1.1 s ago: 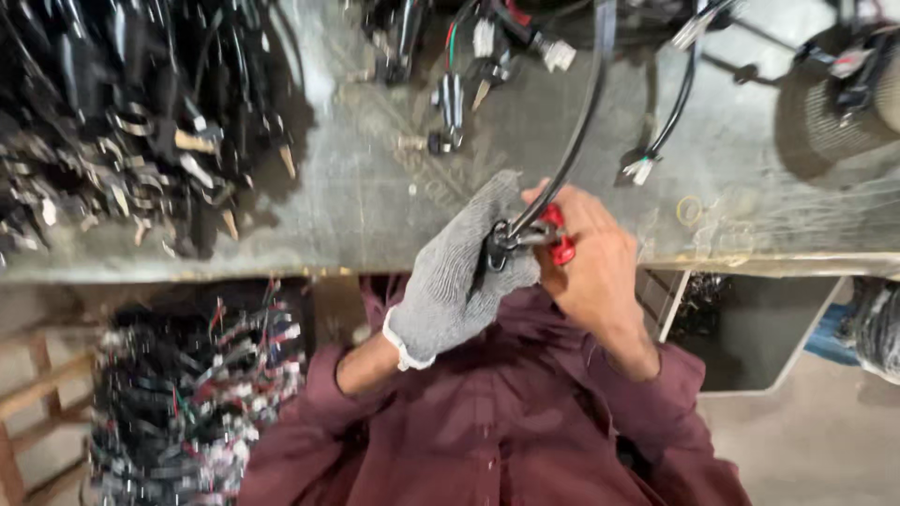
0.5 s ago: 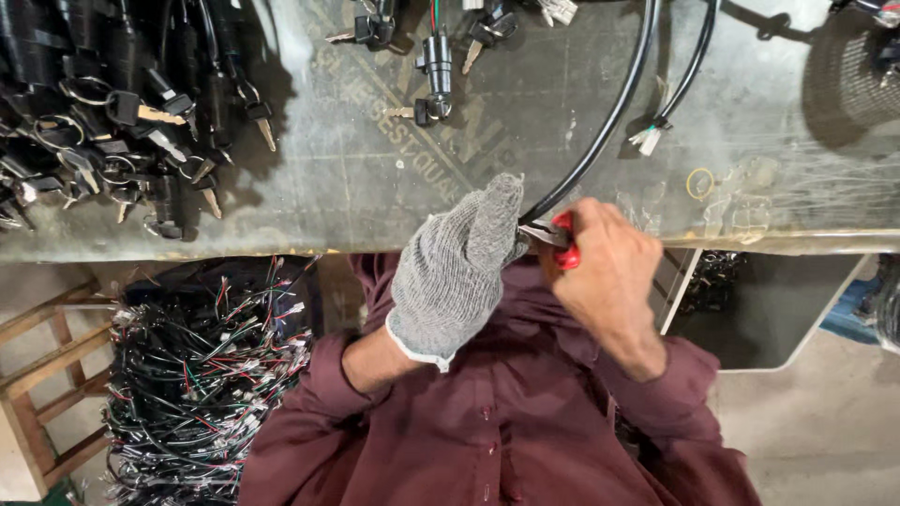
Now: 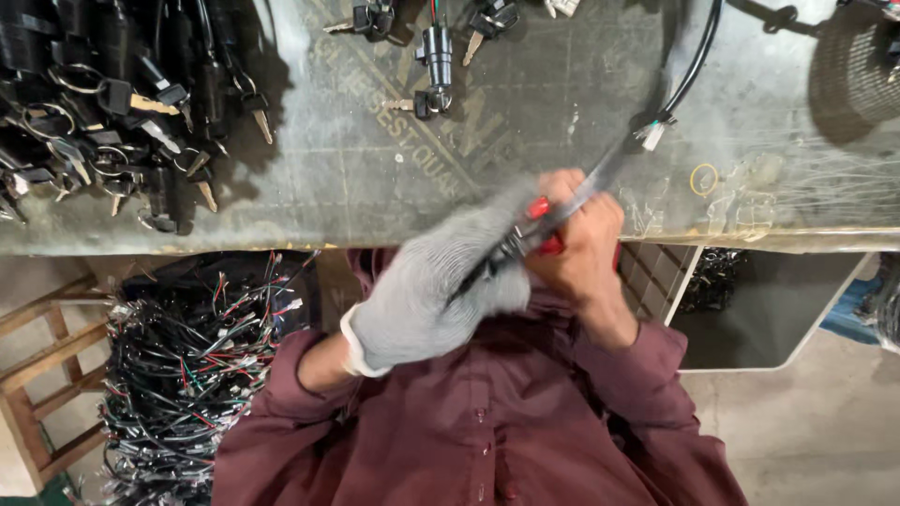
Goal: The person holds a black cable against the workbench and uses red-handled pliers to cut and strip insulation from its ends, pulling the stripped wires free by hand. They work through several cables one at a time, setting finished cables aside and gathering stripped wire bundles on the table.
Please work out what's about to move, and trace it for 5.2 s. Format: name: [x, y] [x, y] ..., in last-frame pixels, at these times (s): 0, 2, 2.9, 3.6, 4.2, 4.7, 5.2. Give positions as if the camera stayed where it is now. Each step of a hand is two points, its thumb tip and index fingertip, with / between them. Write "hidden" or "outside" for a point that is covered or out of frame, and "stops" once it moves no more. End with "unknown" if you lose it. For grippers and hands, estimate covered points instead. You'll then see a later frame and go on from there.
red-handled pliers: [544, 228] [536, 156] stops
black cable with ignition switch: hidden hidden [322, 187] [581, 286] [394, 194] [353, 193] [341, 179]
left hand: [528, 289]/[527, 198] [476, 205]/[445, 129] [288, 220]/[374, 219] [512, 316]/[506, 295] [499, 229]/[490, 193] [497, 248]/[497, 191] [483, 234]/[485, 205]
right hand: [493, 219]/[532, 204] outside [411, 253]/[441, 246] [884, 232]/[782, 270] [508, 222]/[514, 174] [531, 232]/[523, 186] [499, 236]/[496, 192]

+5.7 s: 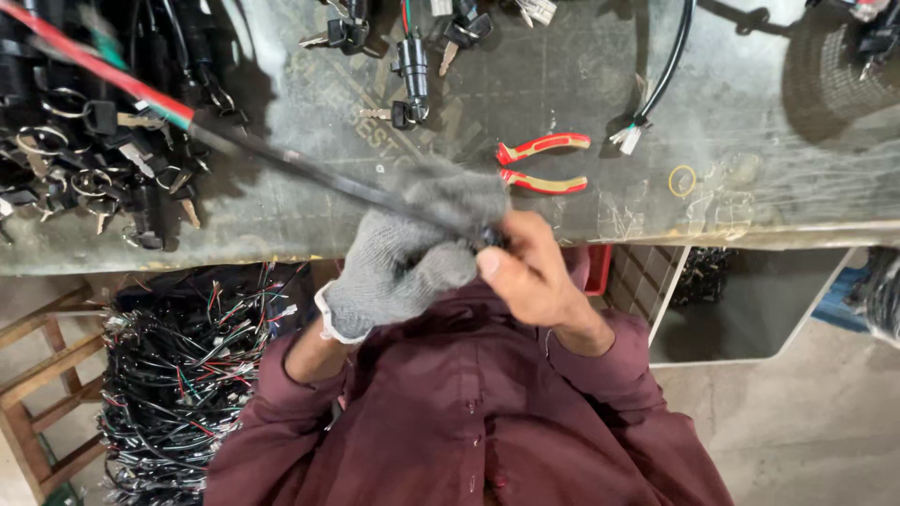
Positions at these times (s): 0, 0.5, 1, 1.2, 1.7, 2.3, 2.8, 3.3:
red-handled pliers: [515, 164] [515, 164] [515, 164] [514, 171] [537, 207] [533, 215] [540, 234] [521, 229]
black cable with ignition switch: [335, 181] [340, 281] [387, 97] [432, 129] [576, 154] [583, 131] [595, 142] [578, 132]
left hand: [477, 264]/[479, 218] [470, 296]/[478, 272] [437, 206]/[439, 160] [431, 205]/[437, 180] [513, 271]/[482, 157] [513, 263]/[483, 158] [485, 249]/[479, 182] [495, 262]/[478, 166]
right hand: [482, 243]/[458, 219] [486, 287]/[448, 254] [448, 253]/[486, 178] [497, 208]/[534, 148] [523, 207]/[525, 183] [525, 224]/[524, 193] [519, 235]/[548, 217] [499, 223]/[517, 203]

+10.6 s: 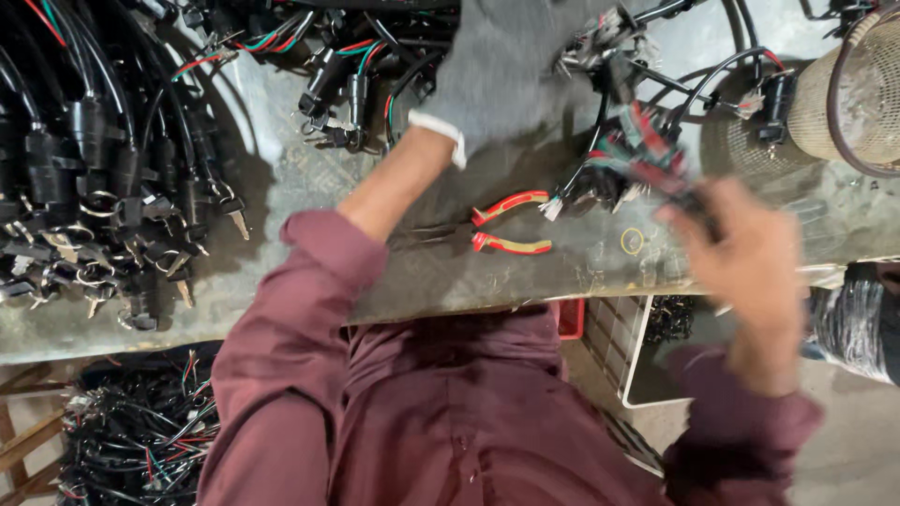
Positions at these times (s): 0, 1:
bundle of black cables with colored wires: [672, 183] [613, 222]
right hand: [658, 209]/[687, 188] [605, 242]/[625, 214]

